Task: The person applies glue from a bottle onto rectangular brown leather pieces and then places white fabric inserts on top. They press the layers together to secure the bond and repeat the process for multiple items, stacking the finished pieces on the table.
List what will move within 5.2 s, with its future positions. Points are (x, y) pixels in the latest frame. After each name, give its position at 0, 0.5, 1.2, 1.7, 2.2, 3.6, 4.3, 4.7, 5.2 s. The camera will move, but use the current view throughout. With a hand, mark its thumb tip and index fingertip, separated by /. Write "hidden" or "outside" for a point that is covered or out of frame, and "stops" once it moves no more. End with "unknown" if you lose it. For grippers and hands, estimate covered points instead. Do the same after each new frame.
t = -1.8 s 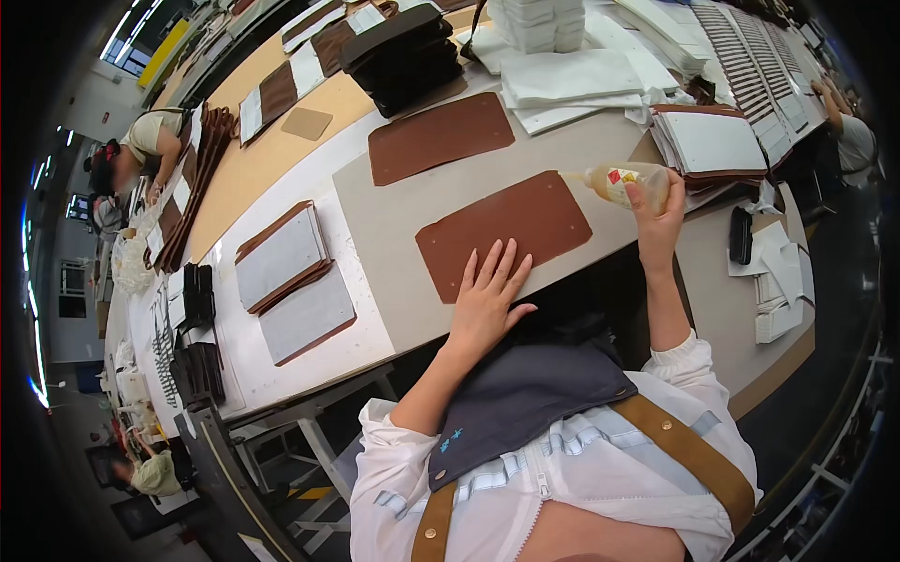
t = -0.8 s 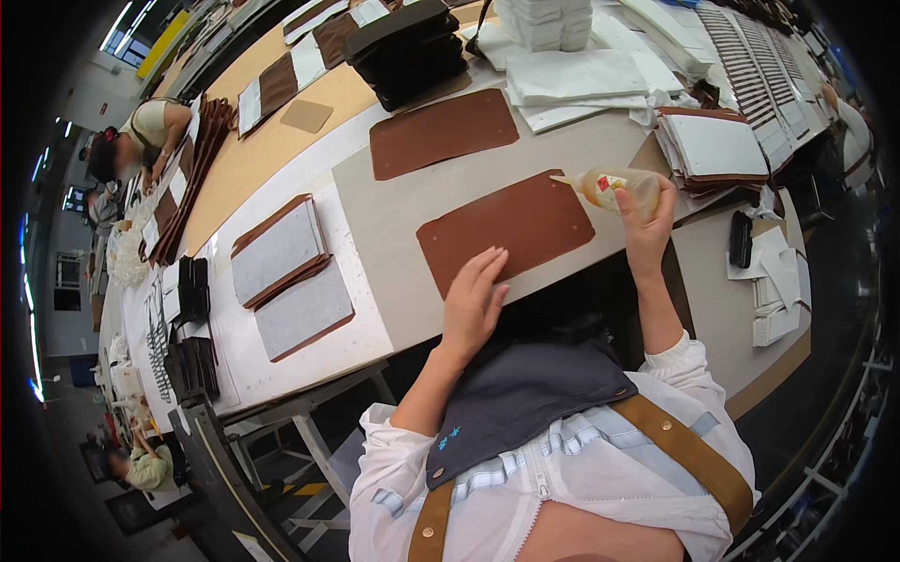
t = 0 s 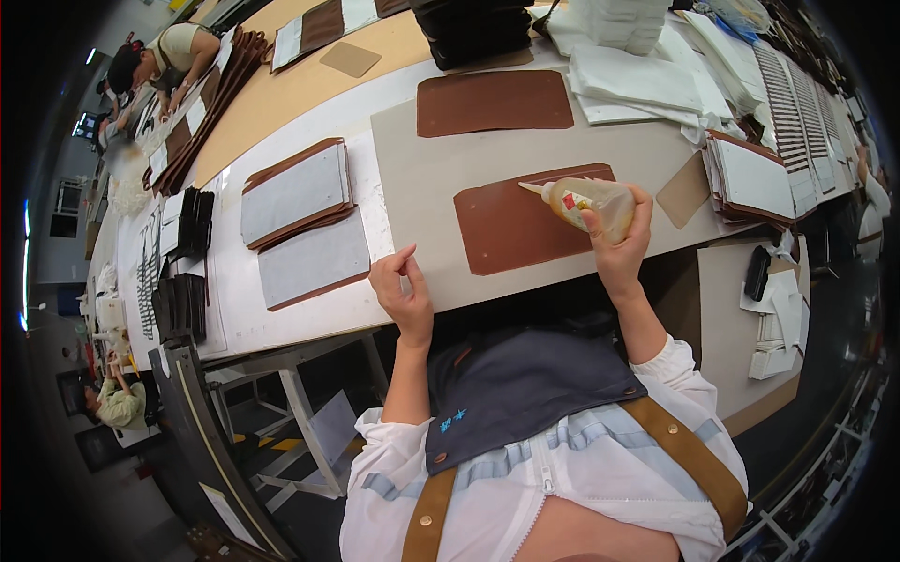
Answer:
glue squeeze bottle: (586, 204) (514, 212) (502, 172) (517, 225) (681, 139) (698, 207) (689, 278) (667, 287) (611, 294)
right hand: (580, 210)/(615, 186) (514, 221)/(547, 181) (515, 173)/(528, 133) (535, 226)/(532, 180) (712, 132)/(697, 118) (723, 194)/(711, 178) (685, 282)/(711, 274) (652, 292)/(690, 278) (590, 308)/(632, 283)

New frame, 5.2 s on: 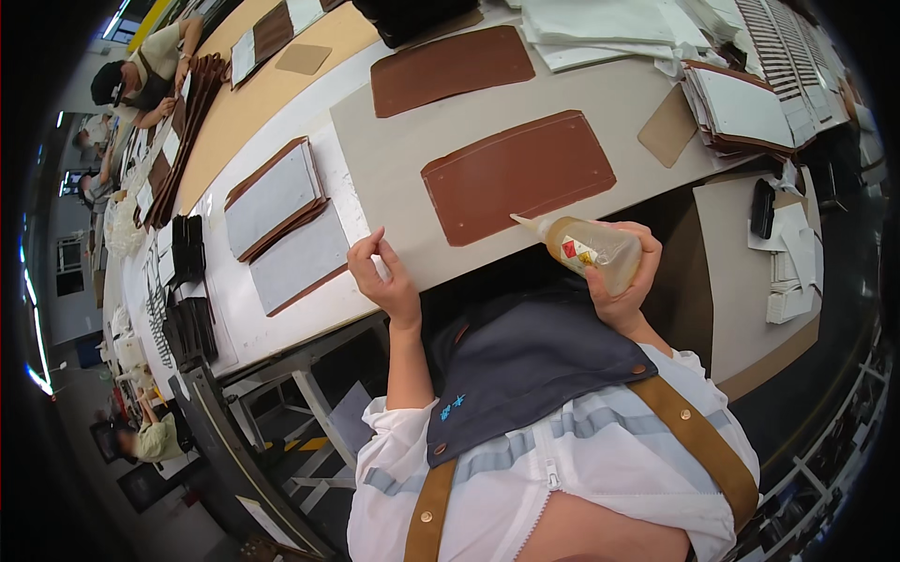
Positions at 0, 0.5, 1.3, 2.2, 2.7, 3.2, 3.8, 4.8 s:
glue squeeze bottle: (588, 247) (525, 244) (690, 150) stops
white fabric insert: (596, 22) (596, 22) (596, 22) outside (580, 35) (490, 172) (486, 115) (368, 133)
white fabric insert: hidden hidden hidden outside (559, 48) (488, 167) (506, 115) (624, 21)
left hand: (382, 242)/(380, 231) (383, 243)/(380, 230) (383, 247)/(379, 237) (389, 238)/(387, 230) (530, 106)/(462, 28) (429, 97)/(420, 88) (421, 54)/(376, 99) (357, 30)/(344, 41)
right hand: (579, 265)/(621, 232) (539, 270)/(563, 215) (617, 59)/(617, 43) outside (587, 1)/outside (540, 175)/(541, 169) (559, 67)/(541, 89) (449, 152)/(421, 96)

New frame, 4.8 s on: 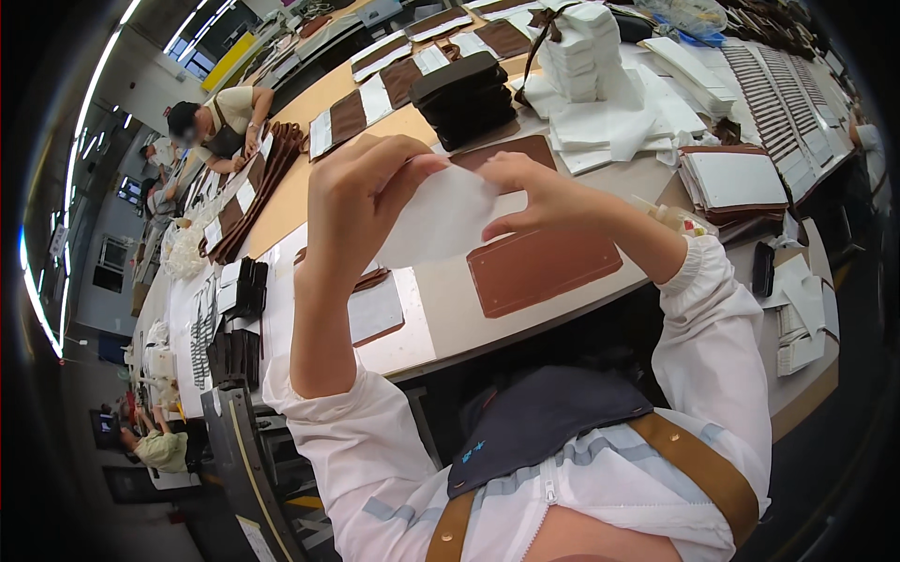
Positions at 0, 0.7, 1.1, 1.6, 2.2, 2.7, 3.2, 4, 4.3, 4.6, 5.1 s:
white fabric insert: (436, 218) (544, 279) (555, 291) (554, 303) (554, 292) (610, 265) (563, 266) (548, 262) stops
left hand: (435, 155)/(426, 159) (478, 284)/(484, 275) (492, 310)/(499, 298) (495, 326)/(485, 303) (485, 313)/(471, 284) (543, 293)/(507, 253) (494, 283)/(477, 260) (490, 286)/(482, 268) stops
right hand: (487, 239)/(469, 197) (602, 238)/(592, 231) (613, 253)/(603, 250) (620, 264)/(612, 262) (620, 256)/(612, 255) (677, 240)/(665, 229) (639, 220)/(634, 219) (615, 216)/(608, 219) (608, 215)/(602, 218) stops

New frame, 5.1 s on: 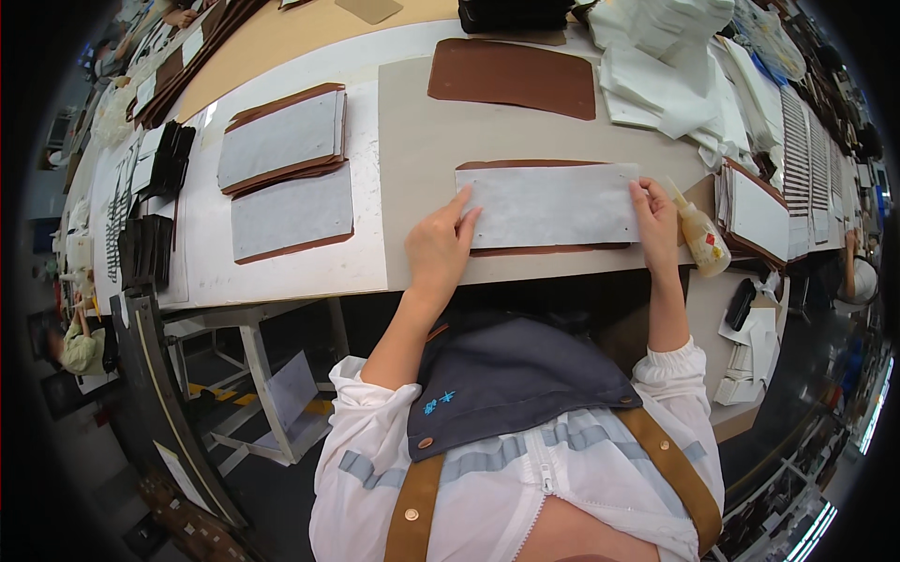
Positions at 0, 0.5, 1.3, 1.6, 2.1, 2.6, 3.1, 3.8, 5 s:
left hand: (476, 214)/(467, 192) (470, 214)/(462, 191) (466, 215)/(459, 191) (463, 219)/(458, 190) (505, 198)/(508, 177) (594, 217)/(606, 199) (596, 217)/(604, 197) (580, 237)/(571, 183) (489, 226)/(477, 178)
right hand: (630, 185)/(624, 181) (617, 201)/(619, 186) (611, 203)/(618, 189) (612, 205)/(620, 189) (612, 205)/(620, 187) (616, 202)/(621, 187) (621, 234)/(624, 223) (584, 219)/(609, 175) (519, 221)/(515, 180)

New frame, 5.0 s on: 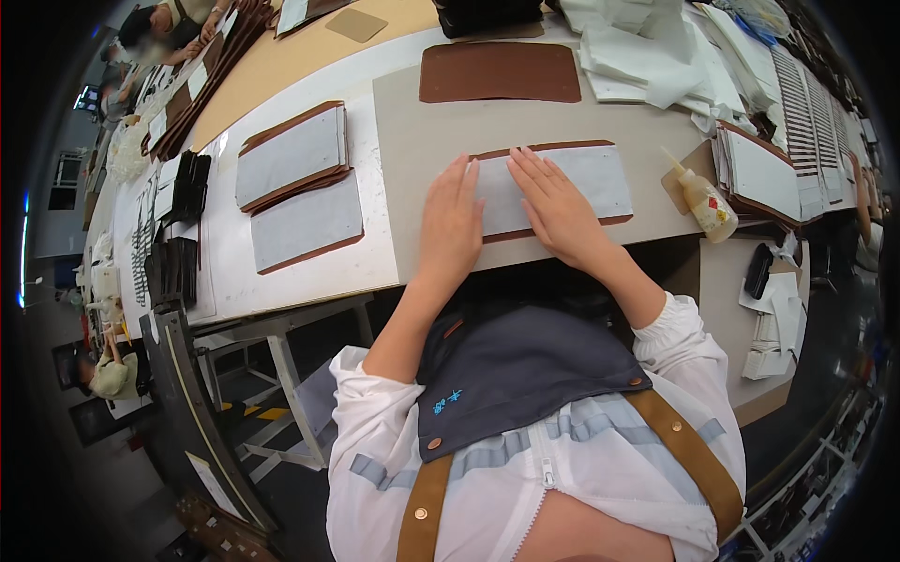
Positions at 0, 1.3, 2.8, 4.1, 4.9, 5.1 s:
glue squeeze bottle: (706, 205) (706, 205) (706, 205) (719, 211) (673, 174) (675, 175)
brown leather piece: (548, 191) (540, 190) (299, 153) stops
brown leather piece: (499, 72) (499, 72) (499, 72) (535, 172) (537, 185) (537, 185)
white fabric insert: (548, 191) (540, 189) (299, 153) stops
left hand: (492, 216)/(476, 171) (458, 185)/(452, 185) (391, 111)/(372, 83) (555, 206)/(551, 193) (527, 211)/(519, 170) (429, 212)/(423, 188)
right hand: (520, 207)/(511, 168) (609, 210)/(640, 169) (617, 206)/(634, 176) (755, 220)/(741, 203) (674, 169)/(699, 171) (678, 170)/(699, 175)

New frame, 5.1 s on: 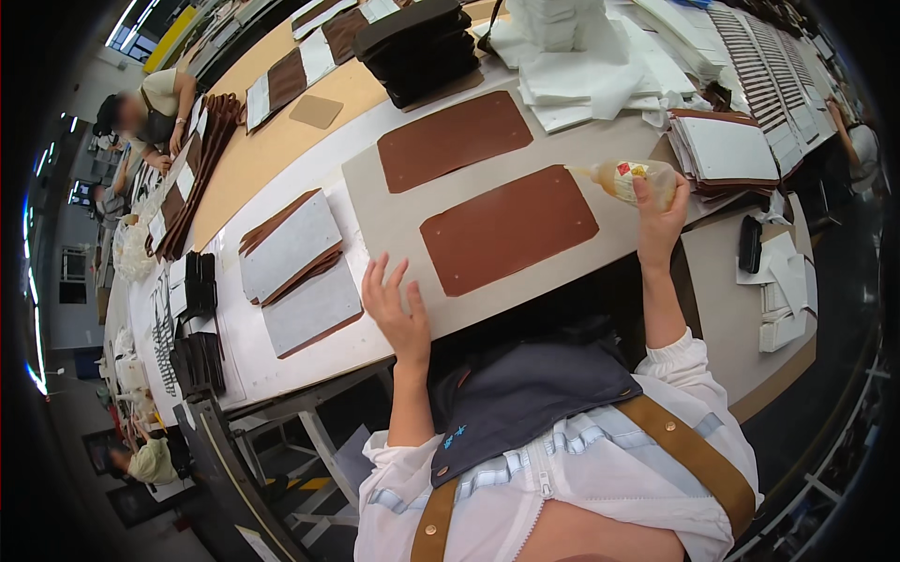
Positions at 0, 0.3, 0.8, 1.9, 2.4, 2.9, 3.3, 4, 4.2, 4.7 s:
glue squeeze bottle: (634, 183) (637, 183) (636, 186) (551, 209) (489, 229) (471, 185) (476, 202) (622, 120) (633, 127) (627, 130)
left hand: (414, 282)/(404, 262) (383, 310)/(379, 294) (385, 311)/(386, 297) (390, 312)/(398, 298) (393, 311)/(401, 297) (396, 310)/(400, 295) (396, 311)/(400, 296) (392, 310)/(400, 297) stops
right hand: (635, 177)/(659, 173) (638, 178)/(660, 173) (637, 181)/(659, 174) (542, 216)/(576, 186) (476, 242)/(501, 201) (463, 192)/(476, 151) (467, 207)/(475, 167) (654, 107)/(624, 95) (650, 112)/(647, 95) (636, 119)/(636, 98)

